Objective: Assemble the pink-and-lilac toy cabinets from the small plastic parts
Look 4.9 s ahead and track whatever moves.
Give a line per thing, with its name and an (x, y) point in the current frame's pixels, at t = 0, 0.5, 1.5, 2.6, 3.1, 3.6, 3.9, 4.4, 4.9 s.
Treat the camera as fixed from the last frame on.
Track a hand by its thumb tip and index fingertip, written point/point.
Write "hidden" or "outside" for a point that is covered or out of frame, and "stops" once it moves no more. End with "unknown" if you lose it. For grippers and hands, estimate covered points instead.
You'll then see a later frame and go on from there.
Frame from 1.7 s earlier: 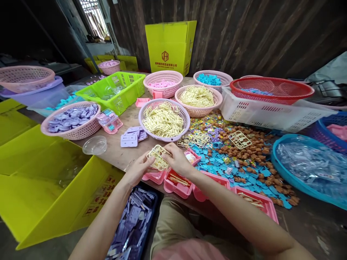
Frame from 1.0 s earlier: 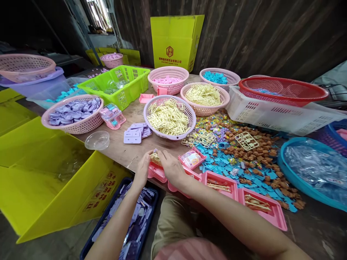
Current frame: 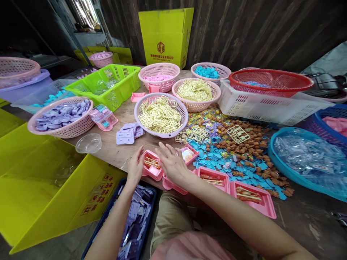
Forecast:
pink toy cabinet body: (252, 198) (252, 198) (260, 211) (264, 207) (293, 225) (276, 221) (265, 218) (242, 212) (242, 212)
left hand: (143, 154)/(144, 146) (149, 157)/(150, 155) (213, 197)/(216, 169) (244, 207)/(244, 184) (254, 220)/(249, 181) (126, 149)/(124, 131) (133, 144)/(127, 131) (129, 141)/(112, 133) (116, 145)/(97, 140)
right hand: (161, 162)/(155, 152) (159, 166)/(154, 160) (267, 203)/(262, 184) (279, 200)/(274, 193) (286, 212)/(281, 200) (152, 165)/(145, 159) (122, 133)/(122, 127) unknown

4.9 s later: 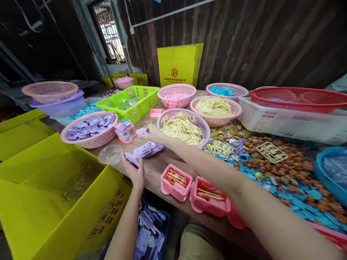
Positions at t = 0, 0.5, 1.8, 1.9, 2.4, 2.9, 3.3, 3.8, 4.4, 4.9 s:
lilac slotted panel: (132, 159) (175, 173) (182, 183) (182, 183) (183, 182) (182, 178) (177, 176) stops
lilac slotted panel: (143, 131) (213, 177) (210, 191) (210, 192) (206, 192) (202, 189) (210, 191) stops
lilac slotted panel: hidden (144, 152) (144, 152) (144, 152) (144, 152) (144, 152) (144, 151) (135, 149) (253, 219) (269, 215)
lilac slotted panel: hidden (156, 147) (156, 147) (156, 147) (156, 147) (156, 147) (156, 147) (148, 147) (264, 195) (328, 248)
left hand: (140, 158)/(123, 152) (181, 166)/(167, 163) (173, 191)/(192, 174) (174, 192)/(193, 175) (190, 202)/(191, 171) (195, 195)/(190, 170) (157, 156)/(151, 140) (143, 150)/(135, 143) (249, 182)/(254, 180) (278, 245)/(273, 199)
right hand: (140, 136)/(145, 131) (232, 199)/(200, 203) (215, 208)/(206, 186) (215, 213)/(203, 188) (203, 210)/(194, 181) (195, 202)/(191, 176) (183, 165)/(179, 159) (152, 146)/(151, 147) (259, 223)/(248, 167) outside/(306, 216)

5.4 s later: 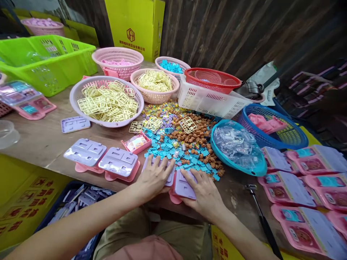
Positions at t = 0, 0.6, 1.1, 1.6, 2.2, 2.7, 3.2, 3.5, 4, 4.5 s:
pink toy cabinet body: (158, 186) (158, 186) (157, 182) (156, 185) (145, 185) (149, 188) (152, 186) (151, 187) (152, 184) (152, 184)
lilac slotted panel: (160, 172) (159, 172) (156, 171) (155, 174) (150, 171) (166, 173) (156, 174) (156, 174) (158, 175) (146, 172)
lilac slotted panel: (186, 184) (187, 183) (196, 184) (196, 184) (196, 184) (196, 184) (196, 184) (196, 184) (190, 184) (186, 179)
left hand: (170, 185)/(175, 160) (167, 189)/(175, 162) (152, 184)/(152, 153) (155, 184)/(153, 163) (149, 187)/(153, 160) (157, 182)/(154, 149) (156, 189)/(148, 154) (154, 191)/(144, 159) (174, 193)/(177, 166) (170, 194)/(178, 165)
right hand: (182, 194)/(180, 170) (180, 197)/(182, 170) (158, 187)/(153, 158) (159, 186)/(150, 159) (153, 190)/(165, 154) (164, 186)/(159, 157) (150, 188)/(151, 157) (148, 186)/(151, 159) (188, 198)/(183, 168) (199, 159)/(197, 146)

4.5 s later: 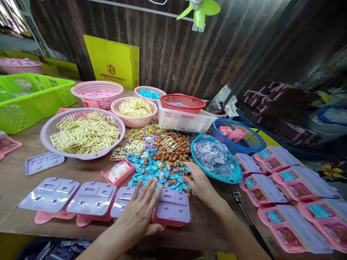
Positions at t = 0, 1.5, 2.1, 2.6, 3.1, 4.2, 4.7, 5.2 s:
pink toy cabinet body: (170, 219) (170, 219) (170, 219) (170, 219) (170, 219) (170, 219) (170, 219) (179, 215)
lilac slotted panel: (173, 205) (173, 205) (173, 205) (173, 205) (173, 205) (173, 205) (173, 205) (181, 189)
clear plastic cabinet door: hidden hidden hidden hidden hidden hidden (191, 170) (198, 205)
left hand: (159, 226)/(164, 188) (186, 177)/(183, 170) (171, 165)/(175, 162) (172, 157)/(172, 156) (165, 169)/(168, 167) (165, 170)/(166, 168) (190, 178)/(190, 171) (188, 197)/(185, 182)
right hand: (183, 177)/(179, 164) (184, 169)/(182, 167) (180, 160)/(179, 160) (181, 160)/(179, 157) (178, 161)/(178, 159) (184, 166)/(180, 158) (190, 177)/(188, 171) (202, 199)/(198, 195)

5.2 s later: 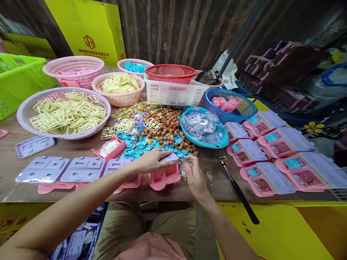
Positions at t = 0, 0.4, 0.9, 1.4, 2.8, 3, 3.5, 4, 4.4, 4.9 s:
lilac slotted panel: (169, 157) (167, 153) (168, 153) (170, 156) (170, 166) stops
clear plastic cabinet door: (185, 169) (181, 165) (178, 165) (185, 183) stops
clear plastic cabinet door: hidden hidden hidden hidden hidden (218, 136) (226, 146) (195, 133) (153, 135) (142, 176)
clear plastic cabinet door: hidden hidden hidden hidden hidden hidden (203, 125) (177, 125) (144, 134) hidden
left hand: (174, 162)/(173, 151) (173, 156)/(173, 152) (173, 157)/(172, 152) (172, 165)/(175, 154) (176, 156)/(181, 153) (194, 135)/(199, 131) (198, 127)/(202, 128) (173, 122)/(179, 121) (141, 142)/(145, 134) (134, 180)/(139, 157)
right hand: (186, 163)/(184, 160) (182, 163)/(177, 157) (179, 164)/(175, 158) (194, 160)/(190, 157) (208, 135)/(209, 134) (219, 132)/(221, 133) (224, 142)/(225, 141) (194, 134)/(194, 128) (152, 136)/(156, 135) (140, 168)/(146, 166)

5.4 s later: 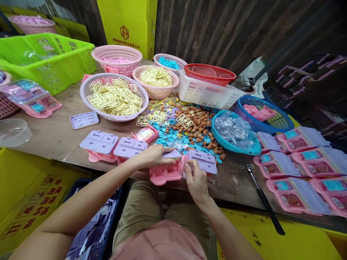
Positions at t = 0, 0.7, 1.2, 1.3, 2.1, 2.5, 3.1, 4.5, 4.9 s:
pink toy cabinet body: (127, 158) (127, 158) (127, 158) (127, 158) (134, 161) (134, 159) (134, 157) stops
lilac slotted panel: (131, 147) (131, 147) (131, 147) (131, 147) (136, 150) (136, 142) stops
lilac slotted panel: (171, 154) (171, 152) (170, 153) (170, 152) (169, 164) stops
clear plastic cabinet door: (185, 170) (181, 164) (174, 168) (174, 167) hidden hidden hidden hidden hidden
clear plastic cabinet door: hidden hidden hidden hidden (176, 144) (178, 132) (151, 151) (144, 152) (142, 151)
left hand: (175, 162)/(176, 150) (174, 160)/(174, 150) (176, 157)/(174, 150) (176, 158)/(174, 150) (137, 163)/(144, 139) (141, 154)/(142, 136) (144, 148)/(145, 140) (143, 143)/(144, 140) (143, 144)/(143, 140)
right hand: (186, 164)/(184, 167) (181, 162)/(182, 158) (168, 170)/(178, 160) (172, 173)/(179, 162) (177, 149)/(174, 142) (176, 136)/(180, 137) (151, 148)/(150, 148) (140, 157)/(145, 146) (139, 156)/(144, 148)

